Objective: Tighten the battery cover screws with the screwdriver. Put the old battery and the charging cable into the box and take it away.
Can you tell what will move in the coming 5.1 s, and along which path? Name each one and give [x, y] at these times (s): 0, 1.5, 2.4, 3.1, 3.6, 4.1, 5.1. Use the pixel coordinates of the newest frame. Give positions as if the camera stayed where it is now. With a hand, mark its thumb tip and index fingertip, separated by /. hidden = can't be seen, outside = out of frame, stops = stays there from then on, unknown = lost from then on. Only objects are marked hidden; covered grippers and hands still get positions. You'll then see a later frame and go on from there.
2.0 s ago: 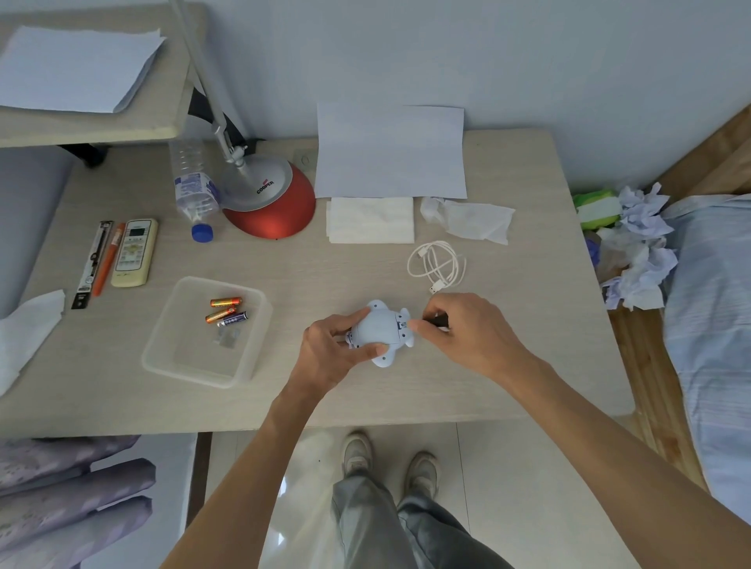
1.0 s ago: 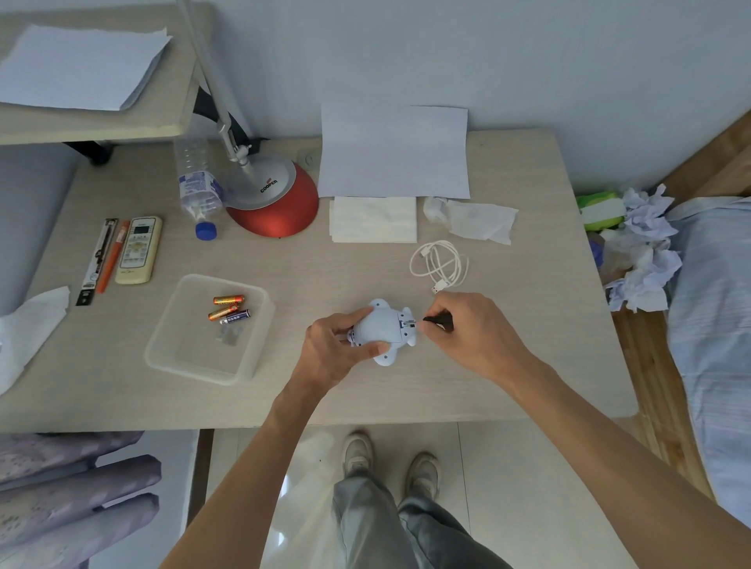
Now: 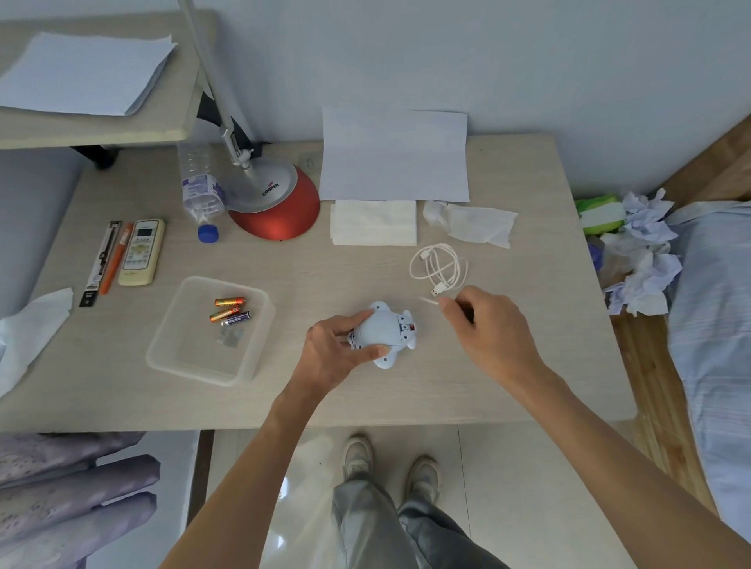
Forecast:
small black-handled screwdriver: [455, 306] [474, 336] [475, 349] stops
coiled white charging cable: [438, 269] [438, 269] [438, 269] [418, 264] [372, 236] [208, 277] [220, 346]
left hand: [386, 349]/[371, 312] [382, 353]/[364, 316] [330, 342]/[293, 285] [242, 287]/[202, 231] [197, 287]/[132, 212] [68, 343]/outside [68, 337]/[44, 244]
right hand: [445, 298]/[468, 325] [469, 337]/[482, 351] [430, 281]/[450, 232] [434, 278]/[424, 251] [377, 248]/[387, 203] [209, 287]/[222, 253] [228, 330]/[265, 283]

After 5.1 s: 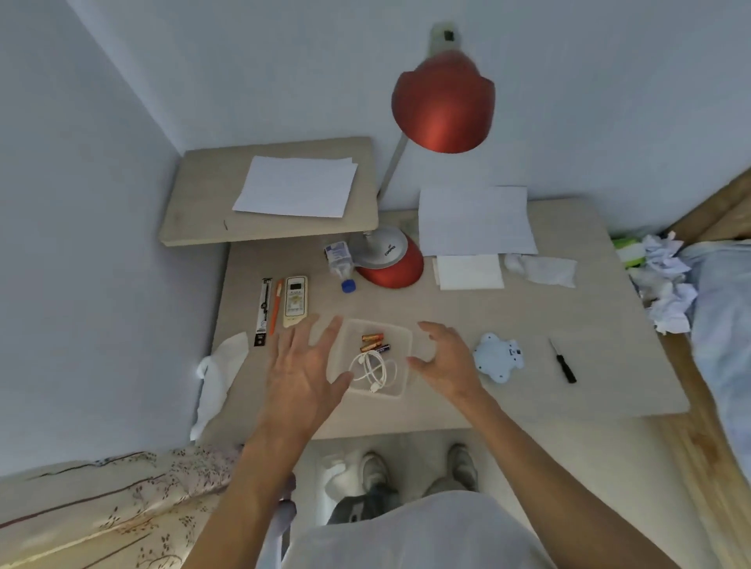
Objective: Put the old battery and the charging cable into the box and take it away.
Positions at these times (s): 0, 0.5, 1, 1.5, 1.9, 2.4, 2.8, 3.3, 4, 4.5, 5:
small black-handled screwdriver: [563, 363] [563, 363] [563, 363] [558, 363] [549, 363] [546, 364] [563, 343] [698, 316] outside outside hidden
coiled white charging cable: [372, 371] [372, 371] [372, 371] [372, 371] [370, 373] [376, 362] [398, 346] [492, 349] outside outside outside
clear plastic box with batteries: [371, 359] [371, 359] [371, 359] [371, 359] [372, 361] [378, 353] [399, 335] [499, 338] outside outside outside
left hand: [355, 364]/[336, 306] [373, 392]/[371, 313] [367, 361]/[351, 321] [356, 358]/[352, 331] [332, 368]/[349, 333] [337, 359]/[351, 320] [356, 342]/[373, 304] [425, 341]/[463, 300] outside outside unknown
right hand: [403, 358]/[419, 323] [537, 376]/[559, 355] [550, 384]/[565, 354] [548, 376]/[558, 355] [549, 378]/[550, 362] [552, 372]/[545, 366] [568, 353]/[558, 350] [686, 326]/[673, 312] outside outside unknown

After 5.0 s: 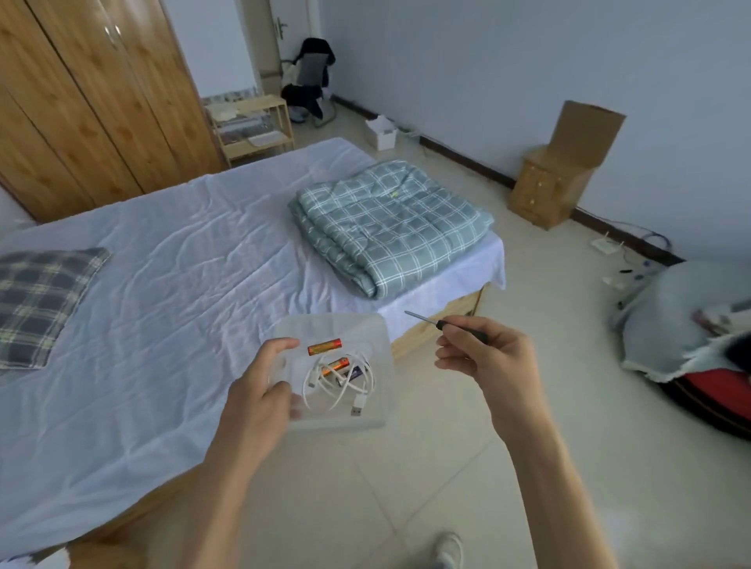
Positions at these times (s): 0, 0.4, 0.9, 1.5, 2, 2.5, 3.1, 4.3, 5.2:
small black-handled screwdriver: [445, 326] [611, 259] [713, 226] [738, 168] [721, 117] [700, 105] [656, 75] [615, 60] [587, 125]
coiled white charging cable: [338, 381] [489, 292] [585, 240] [633, 178] [641, 138] [638, 118] [607, 84] [584, 67] [566, 120]
clear plastic box with batteries: [332, 371] [484, 283] [583, 234] [635, 173] [640, 133] [636, 114] [606, 81] [582, 65] [566, 119]
left hand: [279, 394]/[305, 348] [445, 288]/[472, 254] [550, 227]/[578, 202] [603, 166]/[629, 146] [617, 127]/[634, 111] [616, 109]/[630, 94] [590, 80]/[602, 65] [571, 60]/[580, 51] [555, 114]/[564, 112]
right hand: [450, 334]/[445, 328] [615, 268]/[608, 264] [714, 234]/[710, 230] [740, 176]/[737, 173] [724, 123]/[722, 121] [702, 110]/[700, 109] [657, 79]/[655, 79] [616, 62]/[615, 62] [586, 129]/[587, 124]

